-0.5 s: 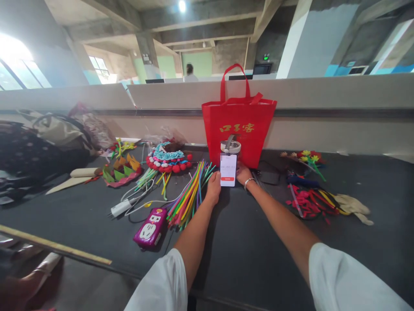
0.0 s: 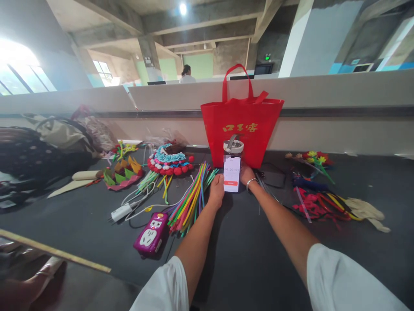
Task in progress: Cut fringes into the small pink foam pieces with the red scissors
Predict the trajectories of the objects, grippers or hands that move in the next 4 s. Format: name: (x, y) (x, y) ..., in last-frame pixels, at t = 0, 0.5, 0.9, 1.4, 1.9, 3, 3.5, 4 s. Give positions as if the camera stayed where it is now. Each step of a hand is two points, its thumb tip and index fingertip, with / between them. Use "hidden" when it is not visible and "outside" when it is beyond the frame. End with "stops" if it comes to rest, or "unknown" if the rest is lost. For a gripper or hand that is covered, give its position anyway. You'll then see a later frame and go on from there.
bundle of multicolored pipe cleaners: (192, 200) (192, 200) (192, 200) (192, 200) (192, 200) (192, 200) (197, 194) (195, 192)
left hand: (224, 175)/(227, 178) (223, 175)/(225, 179) (225, 172)/(227, 175) (227, 170)/(229, 169) (224, 172)/(226, 168) outside (208, 212)/(206, 202) (198, 195)/(193, 193)
right hand: (233, 169)/(234, 165) (234, 168)/(236, 164) (233, 174)/(231, 171) (234, 171)/(233, 167) (239, 173)/(239, 169) outside unknown

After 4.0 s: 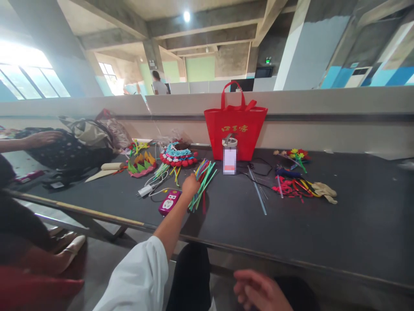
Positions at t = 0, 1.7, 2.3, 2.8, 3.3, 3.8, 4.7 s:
mint green pipe cleaners: (205, 186) (216, 197) (231, 206) (231, 206) (224, 206) (222, 200) (222, 200)
clear glue stick: (279, 187) (279, 187) (279, 187) (279, 187) (279, 187) (279, 187) (272, 177)
left hand: (201, 180)/(197, 179) (194, 184)/(189, 176) (207, 193)/(207, 190) (201, 189)/(200, 188) (193, 189)/(193, 183) (189, 187)/(186, 182) (279, 192)/(279, 180)
right hand: (239, 278)/(231, 271) (212, 193)/(213, 192) (224, 196)/(225, 194) (224, 197)/(226, 193) (218, 197)/(220, 191) (277, 186)/(279, 181) (294, 179)/(290, 177)

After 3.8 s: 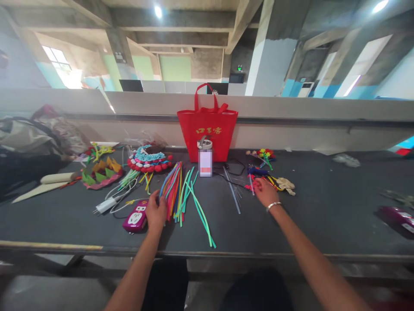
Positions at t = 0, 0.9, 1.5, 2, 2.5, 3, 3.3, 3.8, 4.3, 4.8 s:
pile of small pink foam pieces: (255, 186) (258, 184) (252, 182) (255, 181) (253, 182) (252, 186) (251, 190) (250, 193) stops
clear glue stick: (252, 184) (246, 177) (245, 175) (243, 172) (243, 173) (240, 171) stops
left hand: (162, 196)/(159, 191) (251, 192)/(251, 180) (246, 179)/(246, 183) (242, 173)/(243, 178) (242, 175)/(242, 180) (241, 177)/(244, 176) (242, 173)/(243, 174) (241, 176)/(244, 174) (238, 174)/(241, 173) (237, 175)/(241, 173)
right hand: (250, 186)/(251, 181) (263, 178)/(260, 177) (249, 182)/(250, 178) (254, 185)/(254, 181) (243, 178)/(244, 175) (246, 178)/(247, 174) (244, 187)/(244, 183) (245, 172)/(247, 169) (243, 180)/(243, 177) (250, 181)/(251, 176)

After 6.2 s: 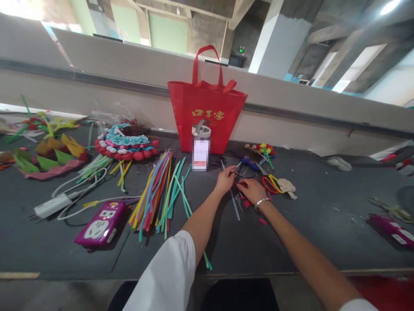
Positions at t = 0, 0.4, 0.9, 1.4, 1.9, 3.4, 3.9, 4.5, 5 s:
mint green pipe cleaners: (190, 212) (190, 212) (190, 212) (190, 212) (190, 212) (190, 212) (181, 220) (171, 208) (170, 206)
pile of small pink foam pieces: (249, 200) (254, 200) (248, 199) (256, 203) (250, 204) (248, 221) (239, 233) (186, 234) (196, 241)
left hand: (233, 175)/(237, 167) (234, 176)/(239, 167) (236, 184)/(242, 168) (234, 184)/(242, 169) (233, 184)/(243, 170) (232, 191)/(239, 183) (198, 268)/(203, 253) (182, 248)/(188, 246) (181, 249)/(188, 246)
right hand: (237, 185)/(238, 182) (252, 189)/(253, 192) (240, 188)/(239, 188) (260, 196)/(256, 199) (248, 200)/(244, 191) (244, 204)/(242, 194) (230, 233)/(230, 218) (189, 229)/(186, 217) (208, 203)/(208, 197)

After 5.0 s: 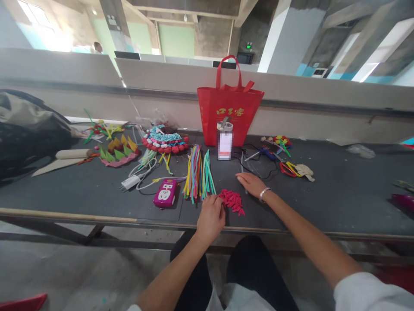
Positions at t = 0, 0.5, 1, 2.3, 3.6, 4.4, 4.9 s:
mint green pipe cleaners: (210, 178) (206, 173) (207, 174) (220, 173) stops
pile of small pink foam pieces: (232, 201) (224, 198) (234, 191) (248, 187) stops
scissors with red and yellow handles: (289, 169) (289, 169) (289, 169) (289, 169) (289, 172) (283, 172) (307, 179)
single small pink foam piece: hidden hidden hidden (237, 186) (237, 177) stops
left hand: (221, 206)/(226, 205) (210, 205)/(216, 189) (211, 204)/(217, 191) (238, 187)/(241, 185) (237, 180)/(236, 178) (236, 178)/(234, 179) (237, 181)/(234, 183)
right hand: (235, 180)/(234, 176) (220, 203)/(215, 195) (230, 198)/(226, 187) (247, 181)/(247, 184) (290, 155)/(292, 154) (280, 161)/(281, 161) (309, 175)/(296, 174)

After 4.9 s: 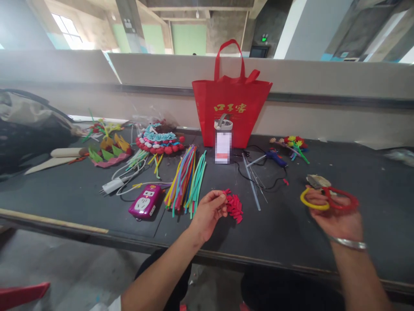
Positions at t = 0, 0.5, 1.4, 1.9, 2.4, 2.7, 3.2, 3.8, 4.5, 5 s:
scissors with red and yellow handles: (325, 195) (295, 200) (250, 216) stops
left hand: (227, 195)/(224, 197) (232, 197)/(231, 198) (237, 201)/(236, 199) (238, 201)/(237, 201) (237, 201)/(236, 200) (237, 202)/(235, 201) (237, 201)/(235, 202) (236, 201)/(233, 201) (234, 201)/(231, 198) (235, 201)/(230, 199)
right hand: (328, 192)/(310, 189) (279, 208)/(286, 189) (241, 239)/(249, 207) (241, 237)/(249, 209) (243, 230)/(249, 210) (245, 230)/(250, 210) (246, 229)/(250, 210) (247, 228)/(251, 210) (245, 231)/(250, 210) (244, 233)/(249, 212)

